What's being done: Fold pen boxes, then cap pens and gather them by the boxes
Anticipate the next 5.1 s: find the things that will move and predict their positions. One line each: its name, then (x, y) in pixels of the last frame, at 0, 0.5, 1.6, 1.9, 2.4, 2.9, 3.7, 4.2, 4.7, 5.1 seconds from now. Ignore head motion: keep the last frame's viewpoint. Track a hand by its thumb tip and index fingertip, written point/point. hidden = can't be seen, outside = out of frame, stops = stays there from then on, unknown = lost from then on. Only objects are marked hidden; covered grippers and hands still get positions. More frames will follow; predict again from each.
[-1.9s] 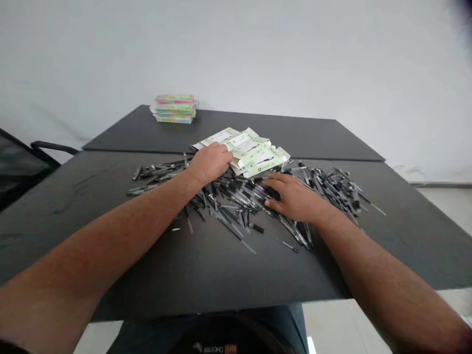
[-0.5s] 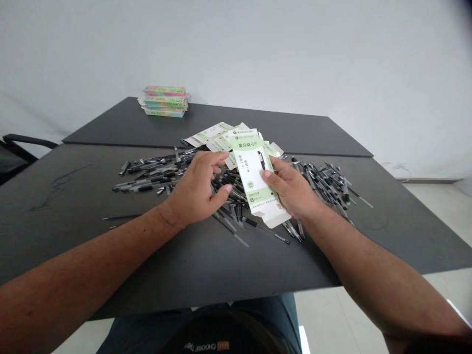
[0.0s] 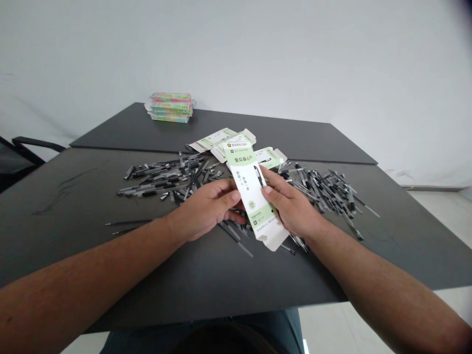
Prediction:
green and white pen box: (253, 190) (244, 200) (256, 226) (255, 248) (257, 207) (259, 169) (251, 231) (233, 184) (236, 181) (236, 199)
left hand: (246, 193)/(253, 191) (247, 205)/(251, 186) (253, 212)/(252, 212) (255, 212)/(250, 213) (256, 213)/(257, 211) (253, 201)/(250, 197) (256, 211)/(255, 208) (230, 166)/(230, 163) (233, 213)/(232, 164) (232, 218)/(243, 181)
right hand: (258, 187)/(252, 167) (252, 196)/(239, 180) (252, 197)/(246, 195) (252, 200)/(243, 205) (258, 189)/(252, 190) (246, 201)/(249, 206) (256, 193)/(252, 203) (246, 205)/(254, 210) (259, 191)/(260, 200) (258, 193)/(250, 196)

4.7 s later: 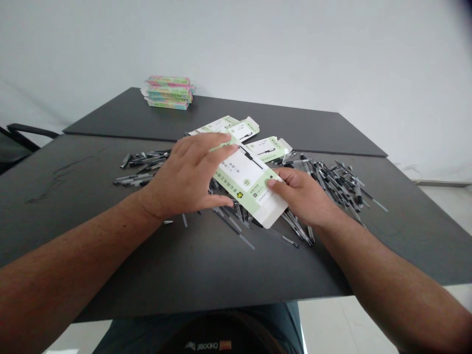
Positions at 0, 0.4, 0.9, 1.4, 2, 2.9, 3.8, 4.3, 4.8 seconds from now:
green and white pen box: (237, 170) (238, 189) (235, 182) (234, 185) (232, 182) (232, 181) (233, 183) stops
left hand: (234, 204)/(234, 152) (233, 210)/(245, 171) (230, 205)/(242, 166) (228, 203)/(241, 169) (228, 198)/(238, 165) (231, 200)/(238, 166) (232, 200)/(241, 169) stops
right hand: (262, 181)/(263, 191) (261, 183)/(252, 187) (278, 189)/(266, 177) (273, 200)/(266, 190) (266, 213)/(262, 187) (267, 209)/(257, 208) (265, 207)/(247, 191) (264, 206)/(257, 201) (262, 206)/(254, 203)

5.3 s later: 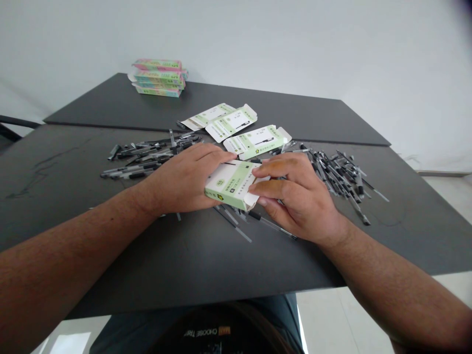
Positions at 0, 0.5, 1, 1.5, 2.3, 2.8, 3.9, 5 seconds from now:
green and white pen box: (226, 179) (227, 180) (229, 182) (230, 186) (231, 188) (232, 188) (232, 193) (233, 165)
left hand: (222, 192)/(236, 160) (222, 191)/(236, 162) (222, 191)/(236, 165) (224, 193)/(238, 169) (227, 195)/(240, 172) (227, 195)/(241, 171) (232, 196)/(241, 179) (220, 169)/(226, 130)
right hand: (257, 201)/(251, 197) (256, 197)/(249, 199) (251, 204)/(249, 181) (253, 208)/(248, 175) (250, 209)/(248, 181) (249, 208)/(248, 181) (236, 236)/(237, 188) (249, 183)/(245, 166)

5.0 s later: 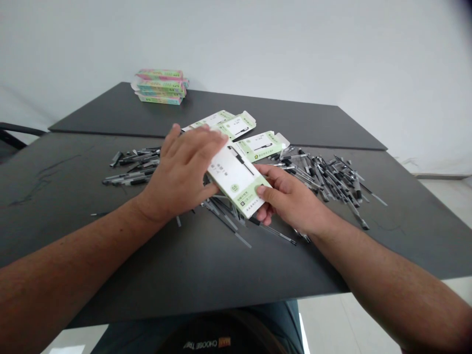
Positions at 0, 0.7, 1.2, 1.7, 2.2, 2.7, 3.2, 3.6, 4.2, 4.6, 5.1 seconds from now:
green and white pen box: (233, 172) (237, 145) (131, 98) (123, 110) (167, 83) (260, 183) (252, 189) (251, 189) (251, 189) (255, 197) (144, 80)
left hand: (220, 175)/(226, 138) (237, 182)/(236, 163) (137, 102)/(134, 99) (134, 112)/(132, 105) (155, 122)/(163, 126) (225, 184)/(242, 160) (217, 195)/(245, 182) (215, 195)/(246, 180) (218, 198)/(243, 171) (217, 186)/(233, 169) (142, 117)/(140, 101)
right hand: (248, 189)/(245, 172) (247, 186)/(250, 160) (255, 179)/(260, 151) (255, 178)/(261, 152) (256, 178)/(258, 154) (261, 190)/(251, 176) (257, 191)/(248, 178) (257, 192)/(248, 180) (256, 194)/(246, 177) (257, 207)/(251, 182) (262, 192)/(257, 165)

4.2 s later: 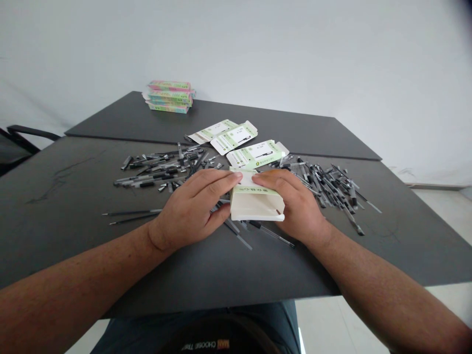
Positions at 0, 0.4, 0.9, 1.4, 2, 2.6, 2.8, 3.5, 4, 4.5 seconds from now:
green and white pen box: (254, 193) (258, 200) (169, 101) (136, 121) stops
green and white pen box: (257, 154) (257, 154) (257, 154) (257, 154) (257, 154) (257, 154) (263, 153) (262, 150) (260, 128) (260, 159)
left hand: (223, 200)/(247, 176) (222, 189)/(238, 174) (156, 125)/(155, 112) (140, 125)/(134, 122) (122, 114)/(110, 108) (234, 153)/(237, 143) (251, 162)/(251, 147) (248, 157)/(253, 135) (236, 140)/(238, 123) (245, 177)/(237, 165)
right hand: (258, 197)/(250, 182) (258, 209)/(254, 186) (263, 196)/(259, 171) (260, 196)/(251, 172) (261, 197)/(252, 175) (264, 190)/(260, 194) (263, 192)/(259, 197) (260, 196)/(255, 199) (262, 191)/(258, 193) (262, 176)/(266, 166)

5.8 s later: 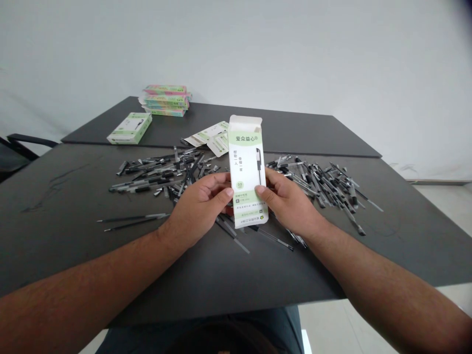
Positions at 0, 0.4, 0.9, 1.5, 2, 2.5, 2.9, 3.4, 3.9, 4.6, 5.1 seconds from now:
green and white pen box: (247, 170) (242, 172) (238, 194) (244, 237) (236, 244) (246, 216) (250, 205) (238, 176) (242, 167) (223, 188) (235, 172)
left hand: (243, 192)/(243, 178) (244, 197)/(235, 188) (236, 187)/(235, 180) (248, 206)/(244, 207) (243, 195)/(244, 198) (251, 208)/(247, 206) (254, 217)/(253, 213) (238, 190)/(239, 185) (249, 206)/(248, 197) (242, 199)/(249, 185) (232, 181)/(232, 176)
right hand: (252, 188)/(244, 176) (253, 188)/(248, 194) (245, 202)/(246, 207) (248, 195)/(247, 203) (244, 204)/(249, 212) (252, 192)/(247, 198) (255, 184)/(250, 188) (240, 208)/(239, 208) (249, 193)/(244, 193) (244, 212)/(238, 220) (248, 203)/(246, 205)

